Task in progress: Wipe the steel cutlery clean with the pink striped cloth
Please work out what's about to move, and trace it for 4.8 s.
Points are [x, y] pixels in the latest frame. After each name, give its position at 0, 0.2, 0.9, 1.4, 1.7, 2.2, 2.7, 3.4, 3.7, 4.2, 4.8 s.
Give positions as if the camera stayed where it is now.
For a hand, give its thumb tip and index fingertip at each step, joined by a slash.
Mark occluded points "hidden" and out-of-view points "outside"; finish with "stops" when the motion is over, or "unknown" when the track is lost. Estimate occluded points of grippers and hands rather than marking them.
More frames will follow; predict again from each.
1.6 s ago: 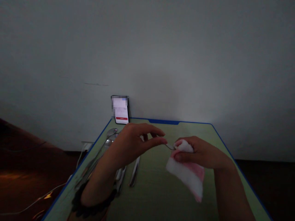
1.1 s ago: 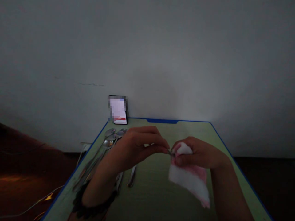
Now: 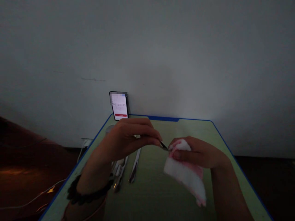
pink and white striped cloth: [185, 168] [193, 164] [181, 170] [182, 167] [188, 162] [184, 160] [184, 160] [187, 155] [186, 156] [183, 161] [179, 162]
steel fork with white handle: [169, 149] [172, 143] [168, 149] [166, 149] [169, 144] [167, 145] [167, 145] [164, 140] [166, 141] [172, 143] [169, 146]
left hand: [158, 143]/[160, 142] [153, 136]/[154, 137] [169, 152]/[163, 161] [154, 145]/[146, 153] [153, 142]/[147, 149] [165, 147]/[157, 159] [165, 148]/[153, 158] [160, 143]/[157, 144] [161, 146]/[160, 140] [163, 146]/[163, 137] [166, 153]/[168, 143]
right hand: [174, 157]/[173, 158] [182, 151]/[178, 150] [170, 162]/[172, 163] [171, 158]/[172, 159] [177, 151]/[181, 153] [173, 150]/[176, 152] [174, 151]/[177, 152] [179, 147]/[181, 148] [177, 150]/[180, 149] [173, 150]/[177, 154] [170, 155]/[171, 153]

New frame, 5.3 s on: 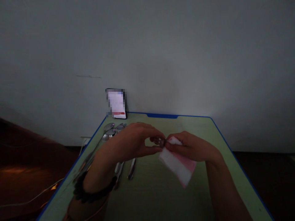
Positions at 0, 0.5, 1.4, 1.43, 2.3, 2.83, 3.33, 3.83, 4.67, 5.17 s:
pink and white striped cloth: [178, 161] [166, 156] [161, 140] [159, 139] [167, 134] [169, 131] [164, 110] [170, 107] [173, 110] [162, 113]
steel fork with white handle: [164, 143] [157, 133] [143, 113] [142, 112] [152, 112] [143, 105] [148, 112] [156, 115] [155, 119] [151, 121]
left hand: [160, 148]/[165, 142] [161, 135]/[153, 142] [144, 116]/[142, 109] [144, 115]/[142, 109] [152, 112]/[150, 110] [138, 103]/[138, 103] [150, 108]/[153, 113] [155, 118]/[159, 121] [155, 119]/[152, 130] [157, 120]/[157, 128]
right hand: [168, 147]/[168, 151] [160, 142]/[162, 146] [156, 123]/[154, 131] [155, 123]/[154, 131] [158, 126]/[163, 130] [164, 119]/[166, 122] [175, 106]/[167, 102] [177, 107]/[171, 102] [179, 101]/[170, 104] [164, 108]/[160, 113]

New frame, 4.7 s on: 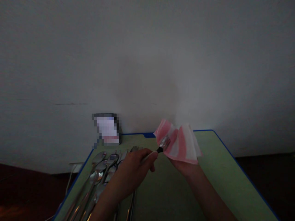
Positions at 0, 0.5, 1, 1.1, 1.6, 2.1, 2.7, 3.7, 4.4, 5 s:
pink and white striped cloth: [177, 141] [164, 144] [167, 136] [168, 135] [170, 138] [183, 152] [179, 151] [172, 166] [181, 158] [178, 164]
steel fork with white handle: [156, 153] [151, 157] [157, 152] [155, 150] [160, 157] [169, 177] [163, 171] [161, 178] [173, 181] [169, 173]
left hand: [156, 155]/[154, 169] [159, 156]/[159, 165] [159, 156]/[160, 161] [157, 154]/[156, 162] [160, 162]/[162, 162] [169, 189]/[169, 190] [165, 181]/[165, 183] [165, 184]/[168, 178] [172, 191]/[173, 192] [167, 181]/[170, 180]
right hand: [183, 129]/[173, 134] [166, 138]/[161, 143] [178, 128]/[166, 129] [179, 130]/[170, 128] [171, 139]/[165, 139] [191, 151]/[185, 152] [182, 156]/[181, 150] [174, 170]/[172, 165] [186, 160]/[183, 160] [187, 160]/[180, 161]

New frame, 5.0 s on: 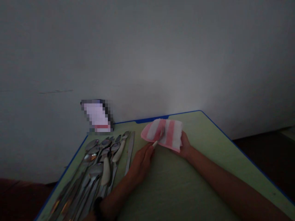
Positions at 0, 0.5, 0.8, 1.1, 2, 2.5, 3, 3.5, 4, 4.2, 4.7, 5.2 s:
pink and white striped cloth: [164, 133] [165, 135] [159, 137] [158, 135] [162, 131] [160, 135] [160, 134] [160, 135] [161, 133] [161, 133] stops
steel fork with white handle: [156, 142] [156, 139] [155, 142] [153, 151] [160, 148] [159, 146] [158, 151] stops
left hand: [154, 147]/[159, 149] [153, 145]/[154, 142] [156, 146]/[155, 145] [157, 151]/[160, 147] [161, 154]/[160, 160] [159, 153]/[161, 156] [160, 154]/[160, 159] [160, 153]/[160, 158] [161, 154]/[159, 161] [160, 154]/[160, 160] [161, 155]/[160, 161] [161, 157]/[159, 163]
right hand: [172, 129]/[165, 130] [171, 129]/[163, 128] [166, 134]/[163, 132] [160, 138]/[159, 134] [170, 126]/[164, 128] [166, 128]/[162, 130] [168, 127]/[160, 135] [165, 129]/[161, 132] [169, 125]/[161, 129] [167, 127]/[161, 129] [165, 132]/[160, 133] [162, 136]/[160, 137]

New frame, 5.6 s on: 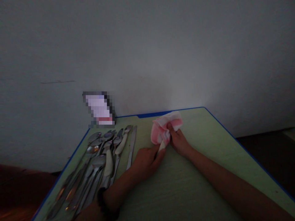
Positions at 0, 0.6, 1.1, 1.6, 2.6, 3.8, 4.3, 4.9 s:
pink and white striped cloth: [165, 127] [164, 123] [159, 128] [160, 131] [166, 129] [161, 132] [166, 127] [160, 131]
steel fork with white handle: [163, 144] [159, 140] [161, 140] [162, 147] [163, 140] [161, 147] [157, 132] [164, 143]
left hand: [165, 151]/[161, 157] [160, 144]/[159, 154] [162, 148]/[162, 152] [165, 153]/[161, 156] [163, 150]/[161, 154] [164, 153]/[161, 152] [157, 142]/[159, 147] [166, 156]/[164, 152]
right hand: [168, 127]/[164, 132] [172, 123]/[169, 122] [167, 130]/[164, 126] [164, 129]/[161, 132] [170, 124]/[165, 127] [166, 128]/[163, 133] [172, 122]/[167, 130] [166, 128]/[163, 131]

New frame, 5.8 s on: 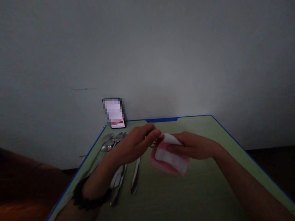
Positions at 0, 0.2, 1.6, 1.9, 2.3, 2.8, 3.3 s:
pink and white striped cloth: [169, 155] [169, 144] [174, 139] [174, 150] [183, 149] [183, 154] [190, 147]
steel fork with white handle: [156, 143] hidden hidden hidden [164, 132] [161, 140] [167, 134]
left hand: [159, 131]/[156, 139] [160, 127]/[153, 139] [169, 130]/[165, 139] [169, 136]/[164, 143] [170, 139]/[160, 142] [172, 150]/[160, 146] [165, 135]/[153, 143]
right hand: [169, 150]/[168, 151] [165, 139]/[165, 142] [174, 138]/[171, 138] [165, 143]/[164, 146] [179, 145]/[171, 146] [174, 151]/[173, 153] [178, 139]/[177, 146]

